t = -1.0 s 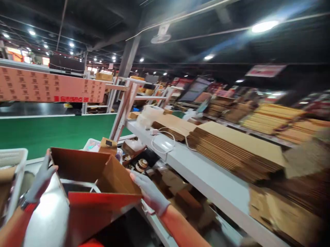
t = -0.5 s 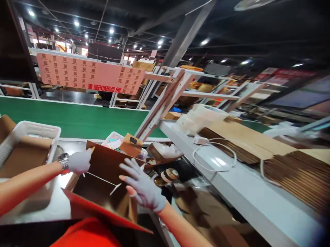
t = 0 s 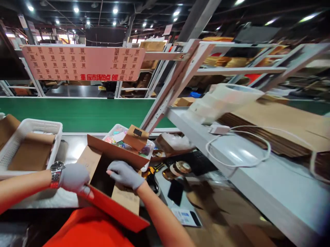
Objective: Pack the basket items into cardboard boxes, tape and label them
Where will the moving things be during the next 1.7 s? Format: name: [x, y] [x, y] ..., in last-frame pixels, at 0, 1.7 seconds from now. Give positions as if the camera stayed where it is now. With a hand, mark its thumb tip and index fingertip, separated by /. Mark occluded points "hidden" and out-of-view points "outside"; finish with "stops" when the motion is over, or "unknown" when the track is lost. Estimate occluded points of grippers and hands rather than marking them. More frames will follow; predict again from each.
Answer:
left hand: [91, 190]/[82, 183] [90, 199]/[95, 173]

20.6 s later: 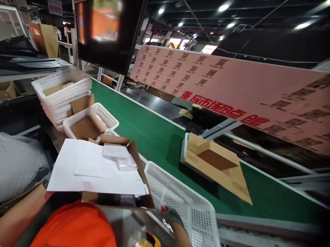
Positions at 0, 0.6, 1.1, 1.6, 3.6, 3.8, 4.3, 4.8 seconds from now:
brown cardboard box: hidden hidden hidden [111, 171] [113, 173] [113, 172] [123, 176] [122, 182]
white-backed sticker sheets and packets: hidden hidden [92, 167] [112, 171] [115, 161] [113, 159] [116, 165] [122, 168]

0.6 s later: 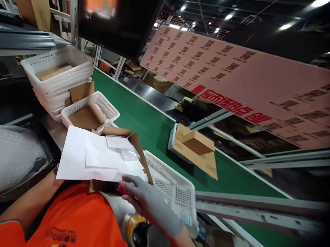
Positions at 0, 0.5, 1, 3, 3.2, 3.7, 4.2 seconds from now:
brown cardboard box: hidden hidden [117, 163] [116, 163] [116, 162] [126, 166] [126, 171]
white-backed sticker sheets and packets: hidden [96, 159] [117, 162] [117, 152] [115, 150] [118, 156] [125, 158]
right hand: [126, 193]/[117, 186] [110, 173]/[109, 155] [117, 167]/[121, 173] [115, 161]/[120, 155] [112, 156]/[116, 150] [116, 162]/[119, 152] [128, 158]/[121, 157]

